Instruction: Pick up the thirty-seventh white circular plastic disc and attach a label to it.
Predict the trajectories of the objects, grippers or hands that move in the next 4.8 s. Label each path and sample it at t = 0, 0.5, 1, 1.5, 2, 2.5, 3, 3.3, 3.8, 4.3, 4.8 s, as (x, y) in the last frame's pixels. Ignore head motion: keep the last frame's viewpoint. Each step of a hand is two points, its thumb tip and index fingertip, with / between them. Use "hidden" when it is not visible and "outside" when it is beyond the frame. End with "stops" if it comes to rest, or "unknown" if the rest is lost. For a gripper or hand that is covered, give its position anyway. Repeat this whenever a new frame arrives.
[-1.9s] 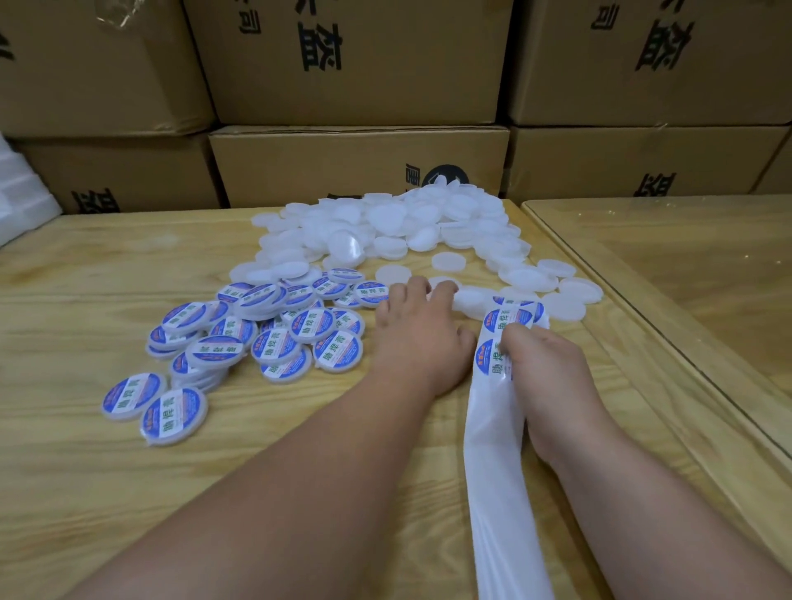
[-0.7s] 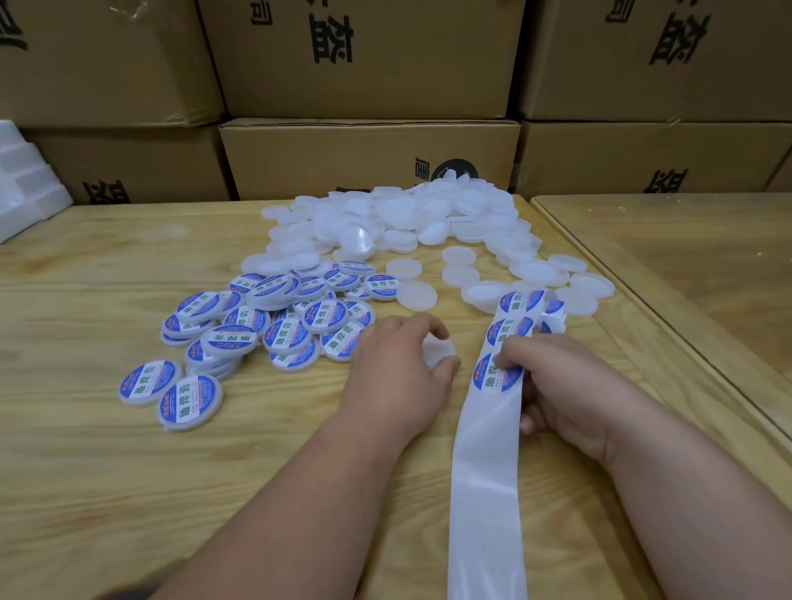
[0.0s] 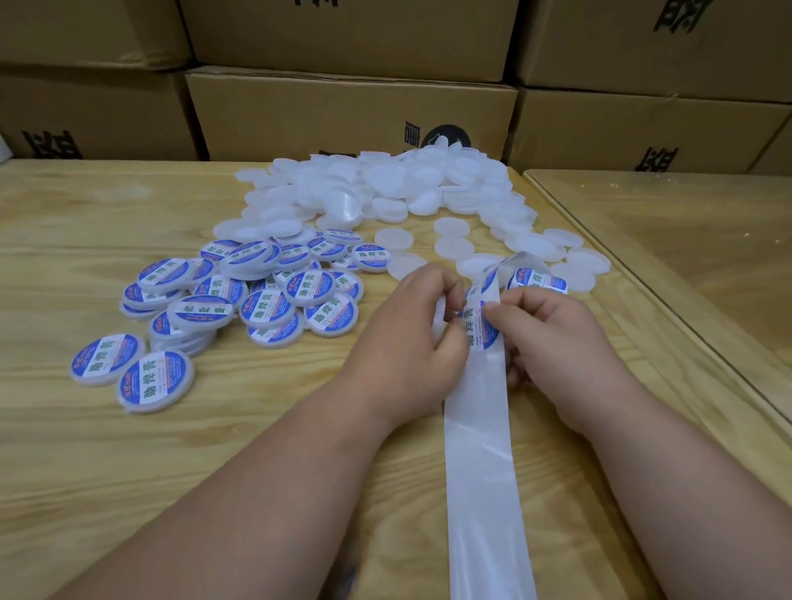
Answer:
white circular plastic disc: (439, 318) (451, 323) (454, 326) (455, 327) (455, 335) (436, 309) (425, 299) (419, 294) (408, 284) (422, 303) (434, 296)
long white label backing strip: (479, 414) (487, 416) (484, 417) (485, 417) (481, 416) (470, 415) (505, 409) (503, 411) (517, 412) stops
round blue and white label: (480, 325) (477, 334) (483, 332) (482, 335) (477, 330) (472, 325) (451, 288) (463, 293) (496, 262) (512, 249) (451, 305)
round blue and white label: (488, 285) hidden hidden hidden hidden hidden (491, 302) (496, 299) (499, 303) (504, 299) hidden
left hand: (458, 321)/(460, 312) (506, 342)/(490, 319) (518, 344)/(471, 331) (515, 345)/(470, 333) (503, 334)/(474, 346) (461, 306)/(464, 308) (426, 285)/(449, 281) (438, 289)/(459, 290) (429, 298)/(426, 257) (417, 278)/(426, 266) (428, 287)/(459, 268)
right hand: (482, 305)/(483, 325) (490, 306)/(487, 336) (482, 304)/(487, 325) (486, 308)/(481, 335) (489, 317)/(485, 338) (507, 320)/(494, 332) (500, 303)/(516, 305) (483, 308)/(483, 283) (513, 277)/(529, 261) (534, 269)/(549, 254) (476, 303)/(496, 294)

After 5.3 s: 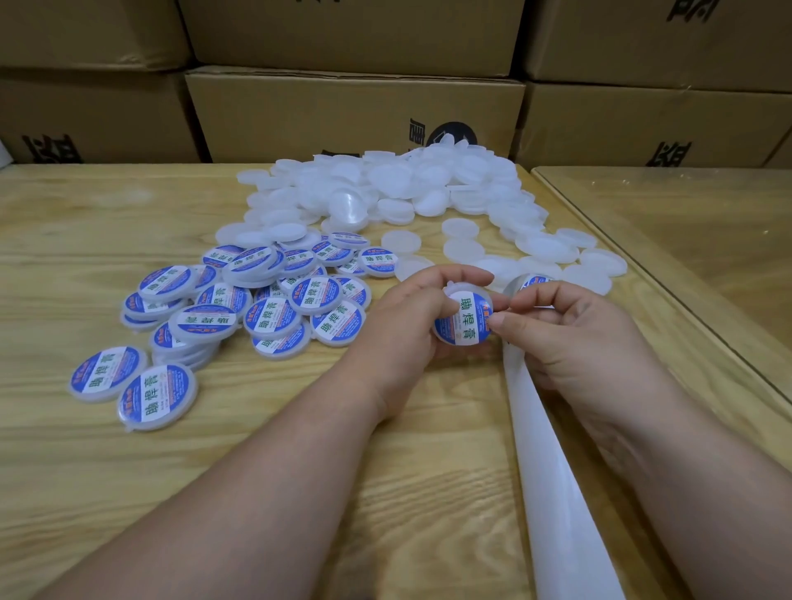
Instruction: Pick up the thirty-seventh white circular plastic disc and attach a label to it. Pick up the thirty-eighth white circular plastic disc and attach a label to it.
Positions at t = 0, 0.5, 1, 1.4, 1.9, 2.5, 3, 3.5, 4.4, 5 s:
white circular plastic disc: (463, 312) (463, 312) (435, 296) (371, 293) (296, 290) stops
white circular plastic disc: (415, 268) (415, 268) (415, 268) (415, 268) (415, 268) (453, 310) (464, 301) (466, 307) (420, 285) (430, 302)
long white label backing strip: (537, 427) (537, 427) (553, 423) (556, 424) (551, 426) (536, 424) (531, 423) (525, 424) (542, 423) (539, 424)
round blue and white label: (463, 318) (463, 316) (435, 296) (371, 292) (296, 288) stops
round blue and white label: hidden hidden (522, 310) (522, 314) (523, 322) (506, 320) (506, 301) (499, 308) (479, 292) (514, 271)
left hand: (449, 313)/(485, 286) (448, 308)/(486, 285) (465, 273)/(459, 262) (354, 253)/(284, 233) (462, 328)/(466, 281) (463, 319)/(456, 324) (511, 304)/(482, 290) (509, 315)/(508, 292) (440, 293)/(468, 277) (422, 276)/(459, 265)
right hand: (491, 315)/(512, 305) (496, 311)/(515, 305) (550, 286)/(536, 287) (542, 288)/(538, 295) (520, 296)/(546, 333) (520, 319)/(529, 344) (509, 307)/(512, 332) (510, 308)/(493, 310) (538, 297)/(536, 264) (535, 284)/(543, 259)

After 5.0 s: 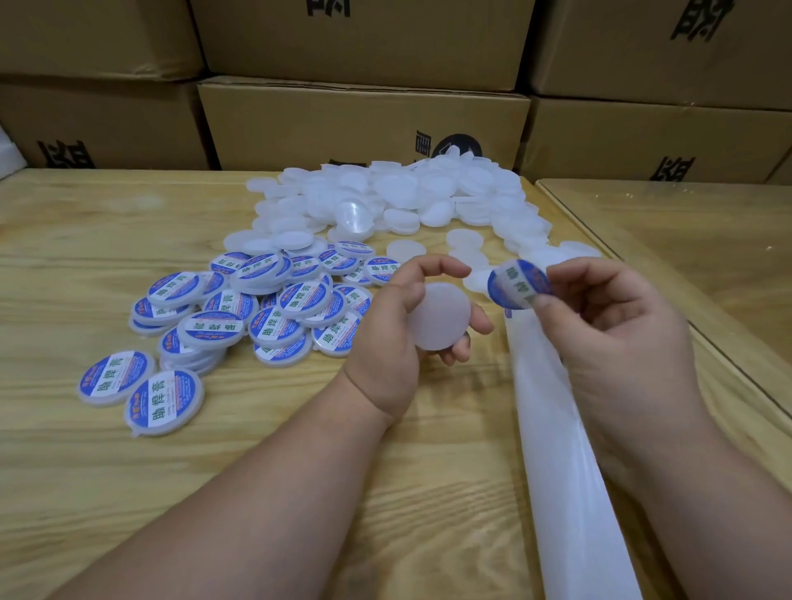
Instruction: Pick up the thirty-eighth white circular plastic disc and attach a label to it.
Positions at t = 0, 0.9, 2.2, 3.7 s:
white circular plastic disc: (438, 317) (438, 313) (448, 308) (437, 297)
round blue and white label: (519, 285) (453, 311) (451, 308) (437, 296)
left hand: (428, 288)/(465, 278) (432, 276)/(466, 284) (440, 295)/(470, 280) (475, 282)/(469, 264)
right hand: (539, 298)/(547, 274) (576, 287)/(550, 309) (563, 287)/(547, 314) (577, 278)/(546, 299)

